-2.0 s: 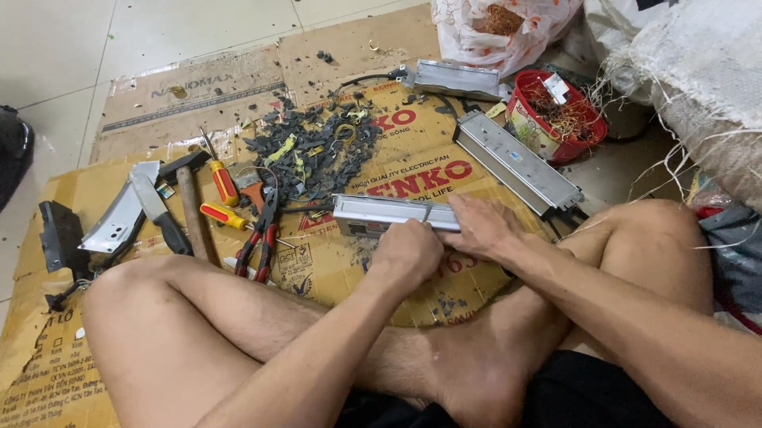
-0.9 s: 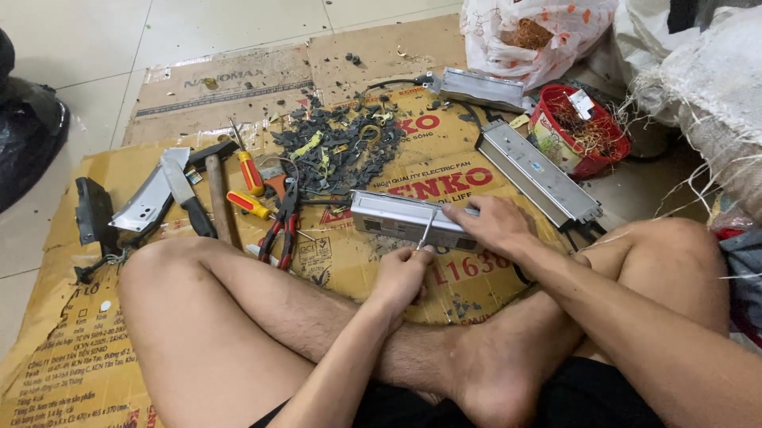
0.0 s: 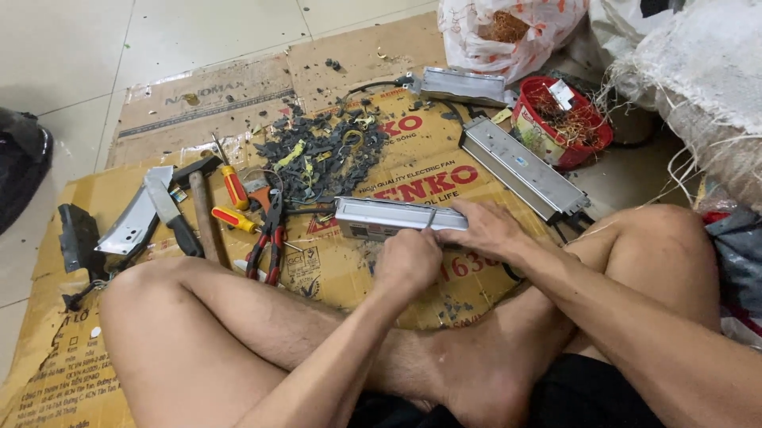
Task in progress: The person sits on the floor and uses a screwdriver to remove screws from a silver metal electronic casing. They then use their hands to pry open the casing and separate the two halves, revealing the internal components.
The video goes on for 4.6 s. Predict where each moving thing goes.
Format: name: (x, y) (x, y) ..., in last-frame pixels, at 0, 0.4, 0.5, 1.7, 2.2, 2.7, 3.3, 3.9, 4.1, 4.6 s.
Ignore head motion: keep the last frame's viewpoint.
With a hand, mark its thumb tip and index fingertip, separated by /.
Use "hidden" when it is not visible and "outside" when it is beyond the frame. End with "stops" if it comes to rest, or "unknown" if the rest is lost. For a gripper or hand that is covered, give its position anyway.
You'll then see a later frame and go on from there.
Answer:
amber-handled screwdriver: (426, 229) (429, 232) (429, 229) (438, 230) (440, 232) (442, 232) (449, 230) (458, 229) (456, 232) (464, 235)
left hand: (430, 233)/(424, 262) (432, 236)/(420, 260) (437, 232)/(430, 260) (441, 229)/(439, 258) (437, 247)/(428, 259) (440, 235)/(433, 264) (453, 235)/(442, 260) (456, 224)/(469, 250) (464, 226)/(462, 256) (474, 237)/(483, 262)
right hand: (440, 233)/(450, 220) (441, 235)/(451, 221) (446, 233)/(453, 219) (447, 237)/(453, 220) (444, 236)/(454, 221) (445, 238)/(450, 220) (455, 241)/(470, 221) (459, 238)/(471, 221) (462, 240)/(471, 222) (458, 241)/(466, 226)

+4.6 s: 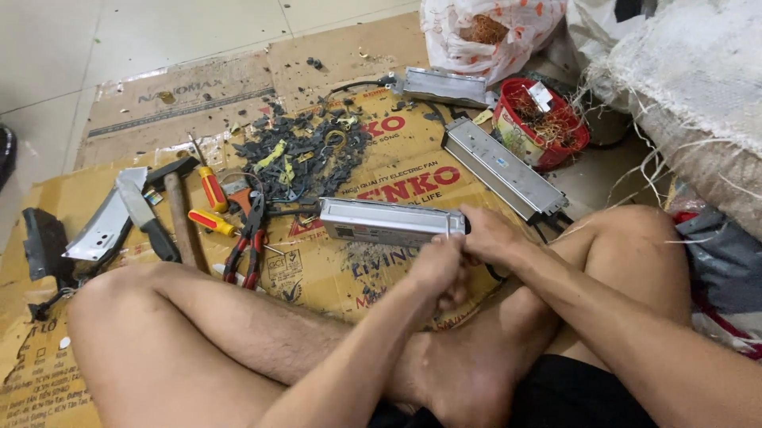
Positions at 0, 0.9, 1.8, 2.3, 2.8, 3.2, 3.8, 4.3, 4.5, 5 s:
silver metal electronic casing with cables: (392, 221) (392, 224) (393, 226) (390, 222) (389, 224) (391, 222) (389, 221) (390, 223) (382, 219) (362, 231)
amber-handled screwdriver: (448, 238) (433, 244) (430, 245) (434, 238) (440, 234) (443, 233) (451, 232) (454, 235) (367, 239) (236, 210)
left hand: (457, 239)/(466, 264) (426, 250)/(434, 274) (433, 253)/(434, 278) (439, 248)/(420, 260) (448, 240)/(440, 268) (443, 238)/(437, 261) (452, 229)/(468, 261) (450, 238)/(448, 272) (385, 241)/(385, 267) (251, 228)/(243, 243)
right hand: (442, 244)/(450, 228) (434, 233)/(447, 228) (447, 216)/(448, 228) (444, 231)/(456, 220) (445, 239)/(459, 226) (447, 236)/(458, 222) (453, 237)/(463, 228) (447, 239)/(463, 227) (423, 239)/(434, 211) (384, 239)/(364, 216)

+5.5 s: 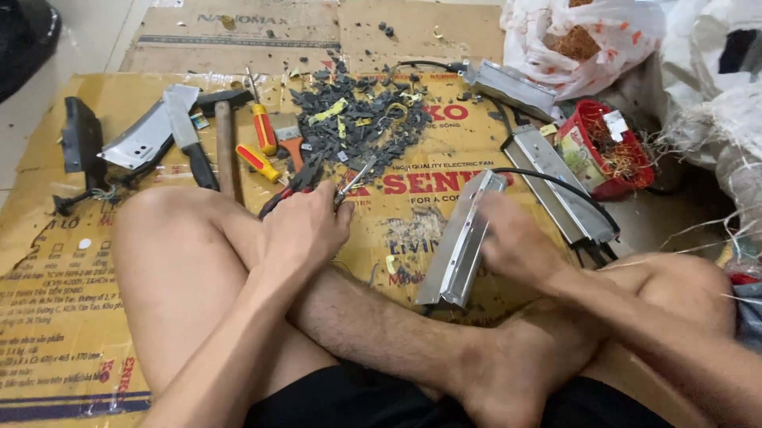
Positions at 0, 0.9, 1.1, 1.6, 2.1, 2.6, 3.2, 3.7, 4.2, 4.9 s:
silver metal electronic casing with cables: (462, 238) (480, 233) (480, 234) (475, 233) (477, 233) (457, 241) (453, 245) (458, 240) (449, 239) (458, 238)
amber-handled screwdriver: (346, 190) (395, 264) (393, 256) (419, 241) (450, 224) (409, 178) (415, 175) (407, 182) (400, 188) (415, 186)
left hand: (346, 209)/(326, 213) (408, 268)/(384, 259) (395, 262)/(382, 263) (493, 232)/(454, 227) (479, 233)/(451, 237) (410, 183)/(411, 184) (408, 174)/(412, 175) (405, 181)/(403, 185) (399, 192)/(399, 193) (411, 187)/(405, 184)
right hand: (484, 236)/(464, 207) (464, 223)/(488, 176) (453, 203)/(487, 178) (558, 219)/(561, 212) (446, 189)/(470, 185) (442, 229)/(456, 176) (441, 234)/(448, 186) (452, 243)/(445, 183) (452, 236)/(440, 181) (459, 231)/(454, 174)

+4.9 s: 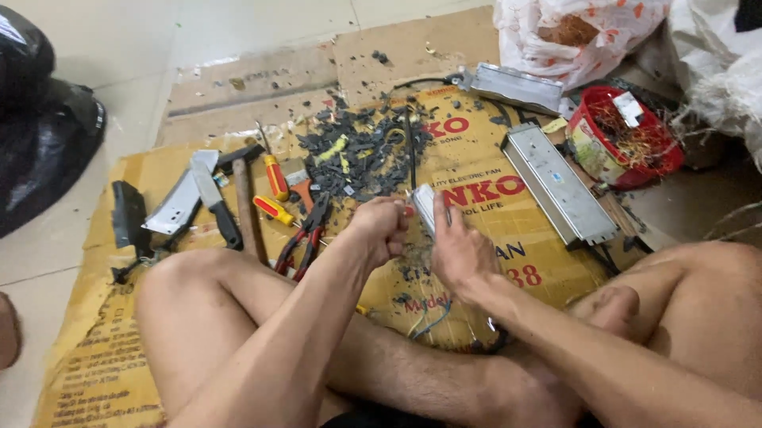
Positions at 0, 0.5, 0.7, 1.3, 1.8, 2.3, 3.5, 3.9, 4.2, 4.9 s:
silver metal electronic casing with cables: (454, 252) (461, 252) (460, 249) (459, 246) (458, 245) (464, 242) (470, 229) (472, 225) stops
amber-handled screwdriver: (402, 204) (411, 197) (408, 204) (406, 206) (407, 194) (403, 192) (408, 200) (420, 178) hidden hidden
left hand: (396, 208)/(394, 203) (423, 204)/(404, 227) (404, 197)/(410, 215) (405, 192)/(404, 211) (404, 191)/(408, 219) (404, 196)/(405, 222) (413, 207)/(414, 203) (419, 187)/(424, 186) (423, 186)/(418, 192) (431, 188)/(435, 186)
right hand: (454, 244)/(440, 187) (447, 241)/(448, 191) (445, 237)/(450, 188) (446, 232)/(449, 186) (443, 234)/(446, 183) (443, 230)/(447, 185) (452, 216)/(471, 226) (452, 233)/(472, 212) (458, 237)/(472, 211) (464, 233)/(475, 212)

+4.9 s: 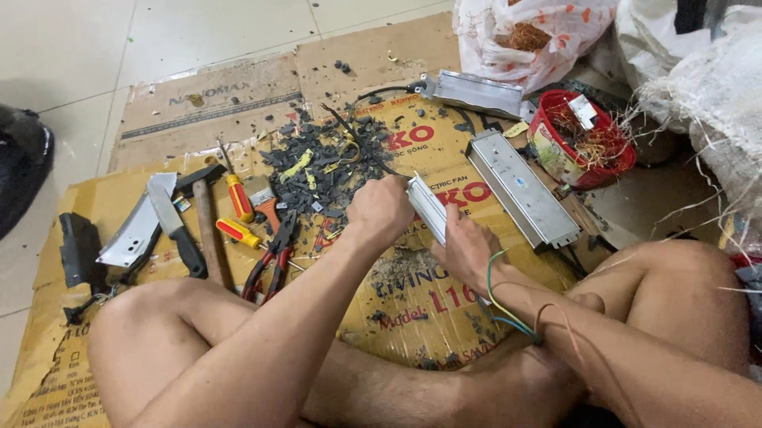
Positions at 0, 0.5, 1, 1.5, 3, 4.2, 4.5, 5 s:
red and black pliers: (273, 257) (273, 257) (273, 257) (273, 257) (326, 205) (382, 194) (377, 195) (326, 250)
left hand: (403, 200)/(407, 197) (406, 195)/(395, 212) (397, 194)/(388, 211) (409, 191)/(394, 215) (331, 208)/(320, 211) (383, 216)/(370, 212) (376, 214)/(365, 223) (352, 249)/(332, 247)

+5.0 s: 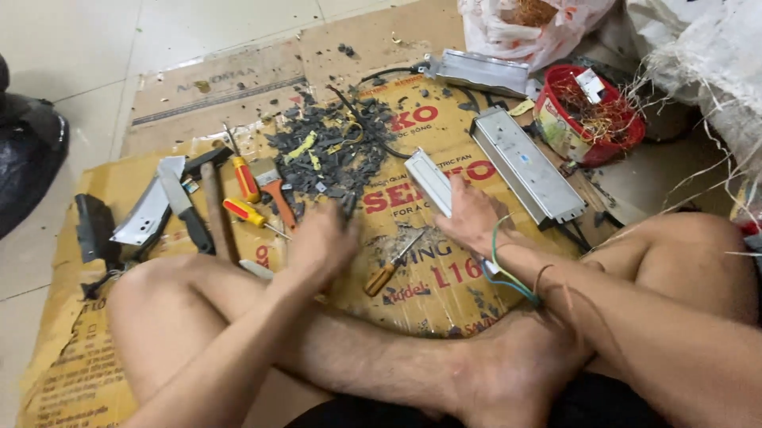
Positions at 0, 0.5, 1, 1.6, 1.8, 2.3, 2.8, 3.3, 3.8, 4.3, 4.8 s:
silver metal electronic casing with cables: (452, 208) (453, 219) (466, 231) (468, 234) (468, 235) (471, 233) (471, 232) (467, 232) stops
amber-handled screwdriver: (393, 264) (376, 259) (355, 252) (355, 255) (361, 255) (379, 253) (380, 252) (379, 246) (387, 240) (393, 238) (395, 236)
red and black pliers: (337, 221) (328, 252) (314, 267) stops
left hand: (361, 227)/(342, 227) (352, 276)/(340, 277) (350, 256)/(351, 263) (355, 258)/(359, 255) (351, 258)/(358, 263) (372, 256)/(367, 266) (377, 250)/(368, 271) (382, 246)/(375, 269) (393, 245)/(387, 267) (397, 243)/(389, 267) (402, 241)/(410, 266)
right hand: (436, 215)/(451, 195) (446, 237)/(436, 215) (408, 258)/(422, 228) (406, 262)/(425, 227) (405, 261)/(420, 226) (390, 254)/(418, 222) (391, 255)/(419, 222) (392, 253)/(419, 220) (396, 248)/(420, 219) (413, 242)/(420, 215) (413, 229)/(417, 216)

